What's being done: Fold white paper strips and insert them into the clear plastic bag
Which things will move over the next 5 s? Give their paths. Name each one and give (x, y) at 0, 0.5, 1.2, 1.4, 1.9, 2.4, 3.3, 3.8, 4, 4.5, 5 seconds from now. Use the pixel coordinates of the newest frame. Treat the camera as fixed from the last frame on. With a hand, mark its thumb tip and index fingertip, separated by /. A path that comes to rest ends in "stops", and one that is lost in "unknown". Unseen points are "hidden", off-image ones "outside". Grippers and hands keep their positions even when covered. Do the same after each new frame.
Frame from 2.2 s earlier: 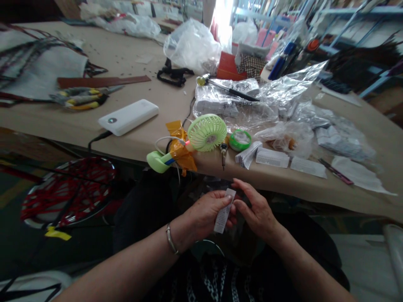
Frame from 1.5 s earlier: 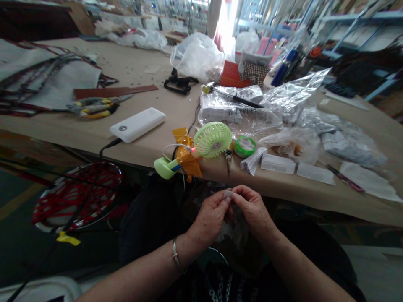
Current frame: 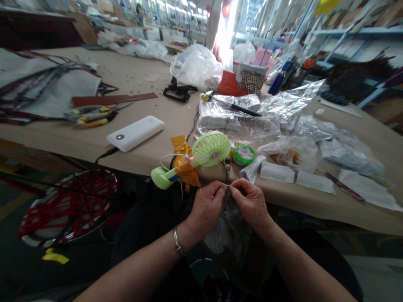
bunch of white paper strips: (227, 193) (227, 202) hidden hidden hidden hidden hidden hidden hidden hidden hidden
white paper strip: hidden hidden (256, 182) (252, 196) (243, 215) (247, 217) (243, 219) (243, 221) (246, 219) (242, 209) (240, 222)
white paper strip: hidden hidden hidden hidden (277, 171) (267, 198) (245, 219) (246, 221) (248, 220) hidden hidden
white paper strip: hidden hidden hidden hidden hidden hidden (321, 180) (310, 189) (298, 196) (240, 221) (240, 225)
left hand: (225, 188)/(230, 194) (224, 198)/(228, 206) (239, 208)/(242, 215) (254, 197)/(258, 202) (251, 204)/(252, 205) (254, 206)/(258, 208) (250, 207)/(254, 211) (250, 209)/(253, 213) (251, 209)/(256, 213) (248, 209)/(247, 209) (247, 210)/(252, 213)
right hand: (231, 188)/(231, 192) (239, 201)/(237, 202) (262, 192)/(255, 189) (259, 213)/(251, 211) (266, 190)/(266, 176) (271, 206)/(263, 205) (286, 202)/(292, 185) (311, 200)/(305, 197) (299, 211)/(296, 208) (242, 228)/(236, 230) (259, 221)/(258, 208)

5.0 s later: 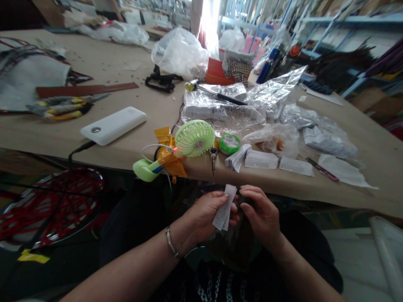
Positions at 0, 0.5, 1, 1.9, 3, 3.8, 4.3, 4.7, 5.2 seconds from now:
white paper strip: (225, 208) (229, 220) (224, 213) (218, 191) (213, 182) (212, 189) hidden hidden hidden
left hand: (231, 196)/(236, 199) (240, 209)/(242, 217) (236, 203)/(236, 208) (223, 195)/(226, 202) (210, 178)/(214, 184) (209, 186)/(212, 193) (206, 201)/(212, 200) (212, 203)/(217, 205) (232, 191)/(237, 198)
right hand: (242, 205)/(241, 194) (238, 212)/(229, 205) (233, 203)/(229, 187) (222, 190)/(223, 193) (218, 178)/(216, 181) (223, 187)/(220, 187) (231, 153)/(231, 143) (239, 179)/(237, 167) (242, 189)/(238, 188)

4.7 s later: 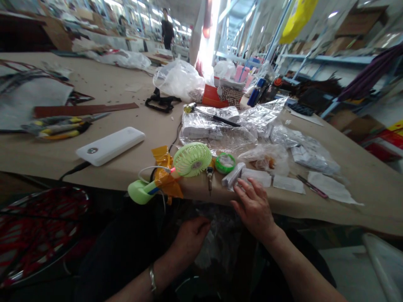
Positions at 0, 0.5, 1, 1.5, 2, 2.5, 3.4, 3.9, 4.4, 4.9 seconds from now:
white paper strip: hidden (236, 194) (226, 224) (232, 227) (232, 231) (227, 230) (225, 224) (224, 226) (228, 244) (224, 240)
white paper strip: hidden hidden (256, 177) (238, 215) (232, 226) (229, 230) hidden hidden hidden hidden
white paper strip: hidden hidden hidden hidden hidden (289, 183) (225, 233) (222, 234) hidden hidden
left hand: (209, 226)/(214, 227) (230, 213)/(235, 220) (232, 212)/(234, 213) (236, 214)/(241, 214) (240, 219)/(242, 221) (236, 220)/(238, 220) (231, 223)/(233, 224) (231, 223)/(232, 225) (240, 230)/(241, 239) (237, 227)/(236, 235)
right hand: (236, 199)/(234, 187) (240, 210)/(236, 210) (247, 198)/(247, 184) (244, 226)/(240, 226) (241, 239)/(234, 234) (277, 202)/(276, 194) (234, 249)/(228, 256) (230, 257)/(222, 256) (237, 236)/(223, 219) (233, 225)/(228, 209)

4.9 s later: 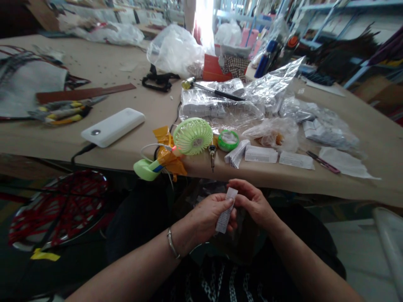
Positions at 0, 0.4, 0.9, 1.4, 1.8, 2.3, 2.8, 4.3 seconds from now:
white paper strip: (226, 211) (224, 210) (219, 210) (215, 187) (213, 180) (212, 179) (212, 177) hidden
left hand: (238, 199)/(238, 206) (236, 200)/(236, 204) (230, 197)/(232, 202) (221, 192)/(223, 198) (212, 179)/(216, 183) (209, 176)/(214, 181) (209, 174)/(213, 180) (236, 185)/(237, 187)
right hand: (235, 198)/(230, 184) (233, 200)/(228, 186) (230, 193)/(228, 191) (219, 185)/(219, 188) (217, 177)/(217, 181) (216, 174)/(215, 177) (216, 172)/(215, 176) (247, 189)/(241, 179)

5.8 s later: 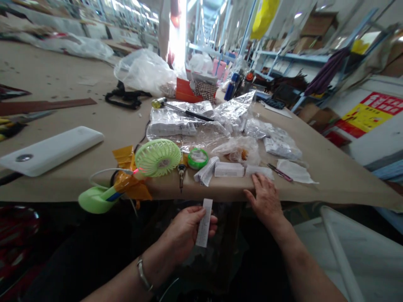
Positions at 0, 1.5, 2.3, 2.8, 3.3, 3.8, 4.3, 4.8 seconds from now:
white paper strip: (204, 223) (193, 227) (193, 234) (192, 235) (188, 232) (183, 208) (182, 204) (182, 201)
white paper strip: (259, 172) (193, 231) hidden hidden hidden hidden hidden hidden
left hand: (208, 210)/(210, 211) (202, 211)/(203, 214) (204, 222)/(205, 226) (205, 225)/(206, 226) (199, 219)/(200, 226) (187, 213)/(191, 215) (179, 202)/(184, 207) (178, 200)/(184, 205)
right hand: (245, 190)/(253, 175) (201, 233)/(196, 225) (202, 215)/(201, 204) (199, 222)/(195, 208) (198, 211)/(200, 213) (189, 205)/(191, 208) (185, 199)/(186, 202) (186, 197)/(186, 200)

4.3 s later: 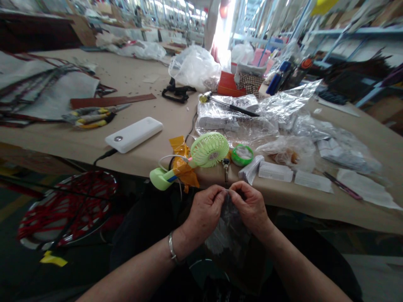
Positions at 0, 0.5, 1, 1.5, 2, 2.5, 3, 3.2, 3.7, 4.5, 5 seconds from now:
white paper strip: hidden hidden hidden hidden (253, 179) (245, 205) (244, 218) (248, 217) (250, 224) (244, 222) (240, 216)
white paper strip: hidden hidden hidden hidden hidden (279, 170) (274, 185) (264, 207) (254, 223) (250, 223) hidden
white paper strip: hidden hidden hidden hidden hidden hidden hidden hidden (327, 183) (303, 192) (243, 226)
left hand: (226, 193)/(229, 199) (224, 191)/(229, 196) (224, 188)/(227, 196) (226, 205)/(231, 209) (234, 213)/(237, 219) (251, 202)/(253, 204) (251, 206)/(253, 208) (255, 207)/(259, 208) (261, 215)/(261, 214) (251, 210)/(256, 214) (246, 211)/(248, 210)
right hand: (231, 192)/(230, 195) (231, 189)/(231, 192) (231, 188)/(230, 190) (251, 202)/(246, 198) (258, 190)/(253, 186) (259, 212)/(254, 199) (274, 192)/(270, 189) (266, 214)/(260, 215) (253, 233)/(247, 231) (302, 205)/(295, 200) (244, 231)/(238, 232)

